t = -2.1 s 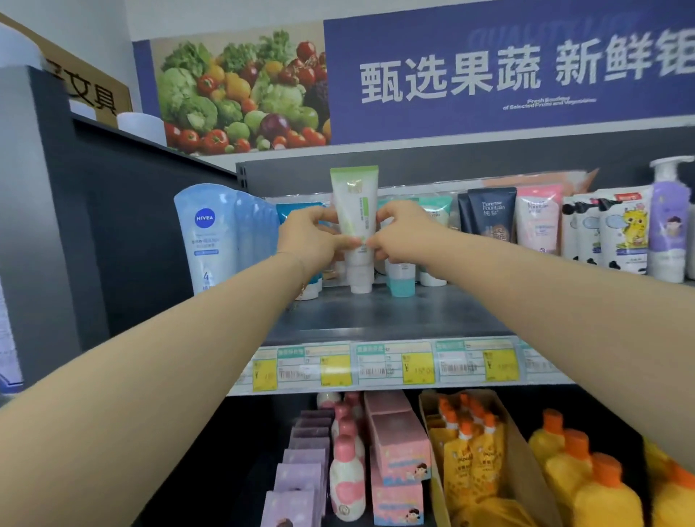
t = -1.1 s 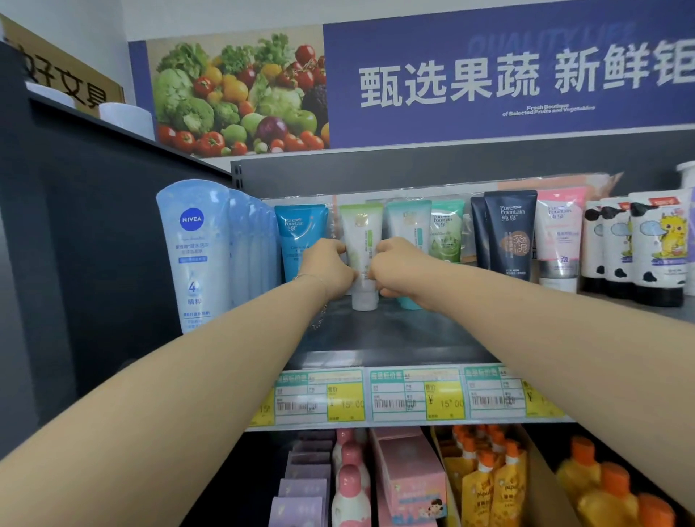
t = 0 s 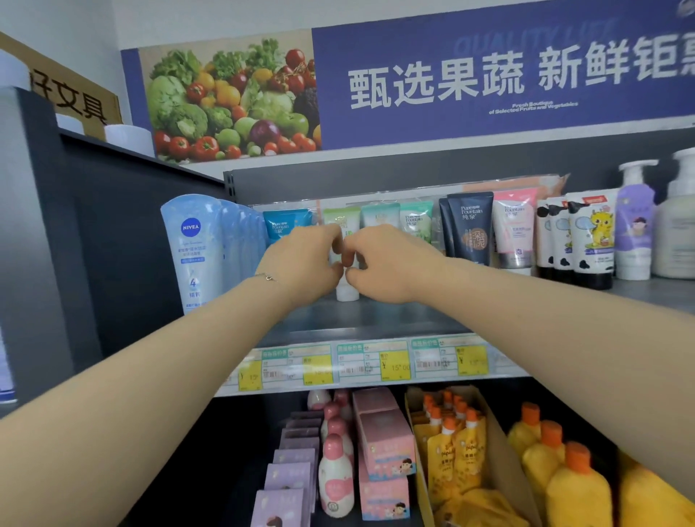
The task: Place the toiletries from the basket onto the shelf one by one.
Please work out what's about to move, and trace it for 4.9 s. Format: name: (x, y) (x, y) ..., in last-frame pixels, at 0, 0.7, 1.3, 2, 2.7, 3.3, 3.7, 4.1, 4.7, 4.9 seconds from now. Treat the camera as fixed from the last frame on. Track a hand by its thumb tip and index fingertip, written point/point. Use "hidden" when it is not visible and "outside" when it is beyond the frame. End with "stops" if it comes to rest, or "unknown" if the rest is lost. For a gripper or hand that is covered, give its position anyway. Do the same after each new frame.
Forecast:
left hand: (340, 258)/(339, 250) (457, 406)/(444, 385) outside outside outside outside outside outside outside outside
right hand: (351, 266)/(347, 266) (487, 401)/(481, 389) outside outside outside outside outside outside outside outside

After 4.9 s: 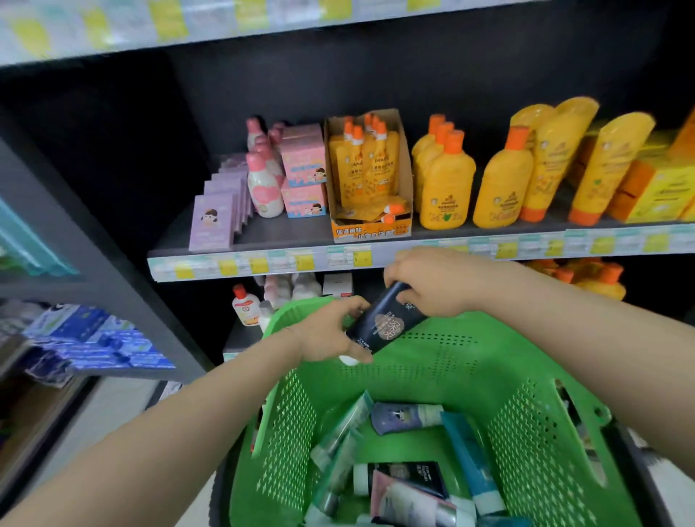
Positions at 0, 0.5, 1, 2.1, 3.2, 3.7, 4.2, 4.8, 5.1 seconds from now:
navy Pure Fountain tube: (386, 323) (343, 229) (336, 128) outside outside outside outside outside outside
left hand: (371, 357)/(372, 316) (357, 278)/(346, 228) (354, 181)/(340, 128) outside outside outside outside outside outside
right hand: (400, 292)/(395, 289) (362, 205)/(366, 165) (335, 136)/(342, 110) outside outside outside outside outside outside

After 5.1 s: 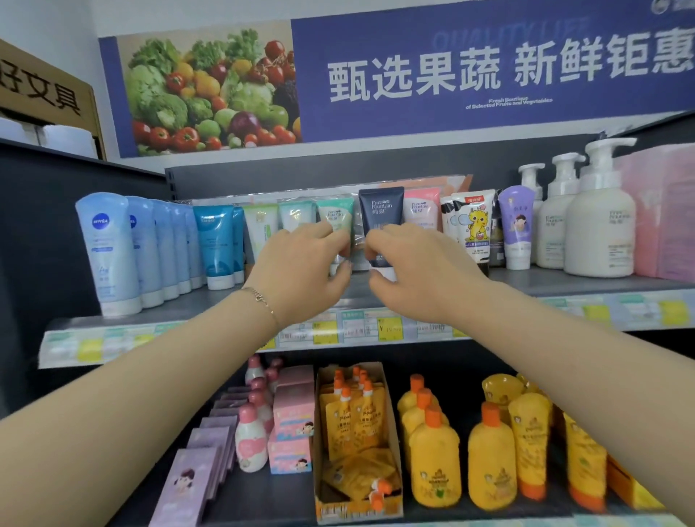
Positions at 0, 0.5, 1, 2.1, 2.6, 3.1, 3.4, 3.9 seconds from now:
left hand: (349, 259)/(340, 254) (344, 362)/(338, 348) outside/(355, 519) outside unknown
right hand: (369, 261)/(369, 250) (353, 373)/(359, 362) outside/(373, 515) outside outside outside outside outside

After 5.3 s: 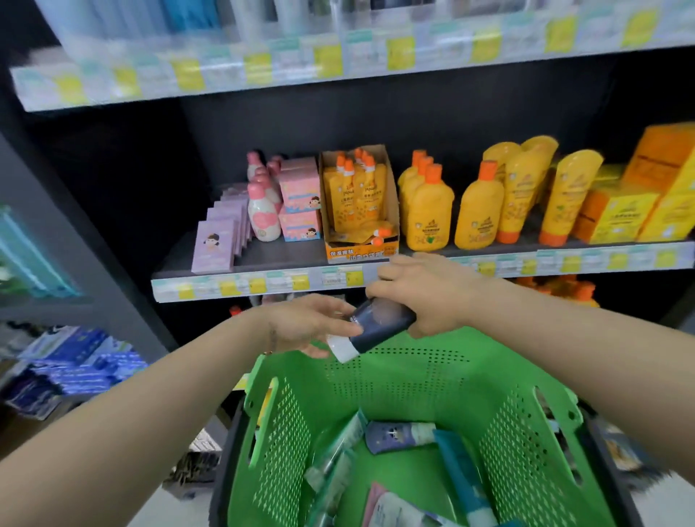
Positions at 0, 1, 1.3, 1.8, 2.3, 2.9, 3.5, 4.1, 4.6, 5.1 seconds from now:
navy Pure Fountain tube: (375, 324) (349, 138) (358, 73) outside outside outside outside outside outside outside
left hand: (362, 332)/(363, 320) (352, 188)/(347, 160) (369, 122)/(360, 96) outside outside outside outside outside outside (363, 41)/(373, 26)
right hand: (405, 327)/(369, 292) (344, 137)/(379, 30) (358, 58)/outside outside outside outside outside outside outside (397, 29)/(405, 28)

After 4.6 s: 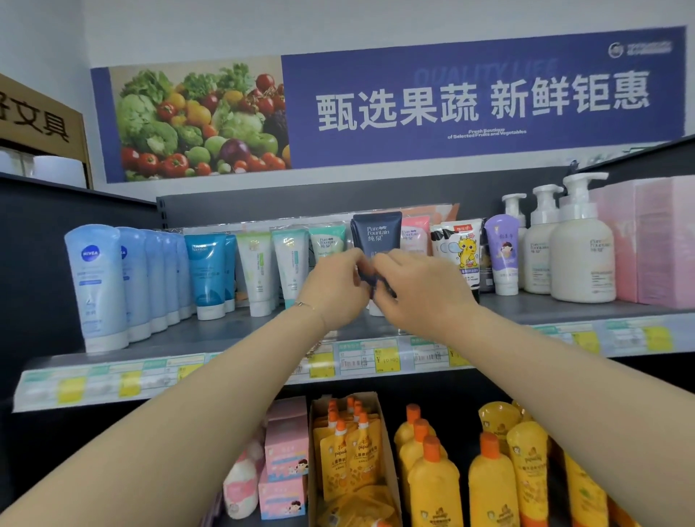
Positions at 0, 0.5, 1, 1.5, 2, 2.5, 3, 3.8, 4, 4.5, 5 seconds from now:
left hand: (361, 282)/(367, 276) (354, 361)/(363, 350) outside/(366, 509) outside outside outside outside outside outside outside outside/(340, 514)
right hand: (382, 278)/(384, 275) (384, 359)/(391, 357) outside outside outside outside outside outside outside outside outside

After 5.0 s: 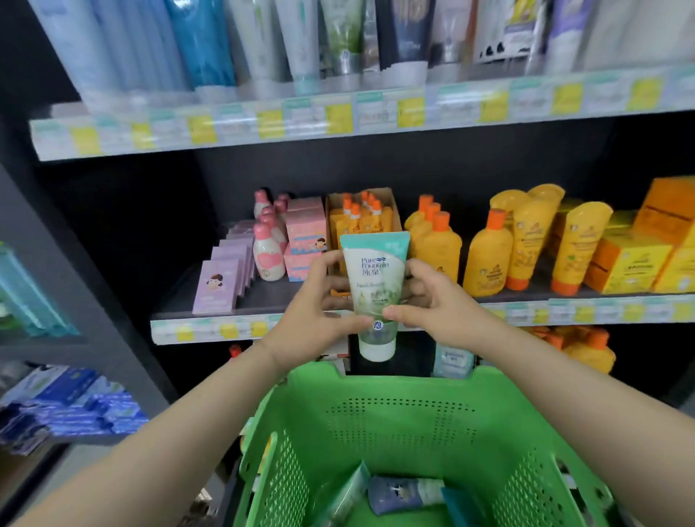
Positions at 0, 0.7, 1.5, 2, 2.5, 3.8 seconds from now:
green Pure Fountain tube with teal top: (376, 291) (355, 159) (334, 15) outside outside (339, 9)
left hand: (376, 320)/(356, 254) (355, 190)/(332, 119) (335, 54)/outside outside (334, 22)/(306, 0) (340, 45)/(340, 35)
right hand: (384, 311)/(384, 280) (367, 181)/(369, 135) (348, 45)/(363, 11) outside (347, 32)/(326, 1) (345, 34)/(333, 36)

